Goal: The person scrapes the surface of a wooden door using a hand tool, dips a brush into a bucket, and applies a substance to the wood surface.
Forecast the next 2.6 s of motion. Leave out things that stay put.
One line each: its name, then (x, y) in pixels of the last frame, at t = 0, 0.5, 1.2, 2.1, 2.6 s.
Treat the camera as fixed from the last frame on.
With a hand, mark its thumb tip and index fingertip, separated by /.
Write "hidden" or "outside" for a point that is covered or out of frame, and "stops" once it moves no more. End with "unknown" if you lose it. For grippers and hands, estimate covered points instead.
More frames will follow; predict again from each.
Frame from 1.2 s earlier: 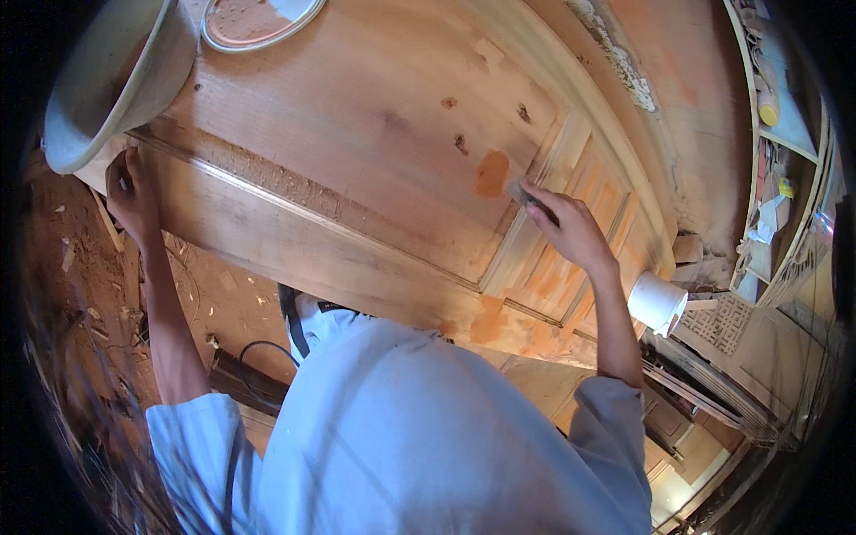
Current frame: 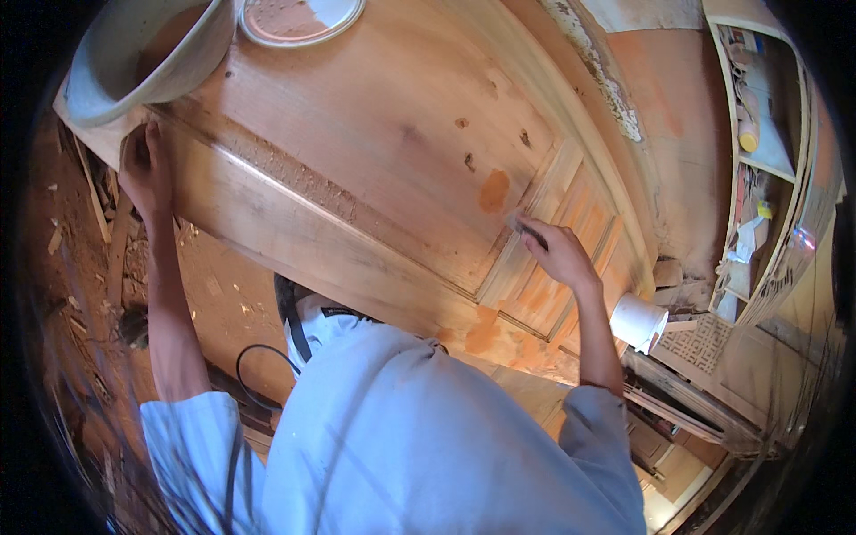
small metal scraper blade: (516, 222) (505, 230) (516, 209) (477, 188) (524, 232)
right hand: (524, 239)/(519, 220) (511, 246)/(508, 223) (522, 231)/(520, 206) (492, 210)/(484, 184) (535, 245)/(530, 227)

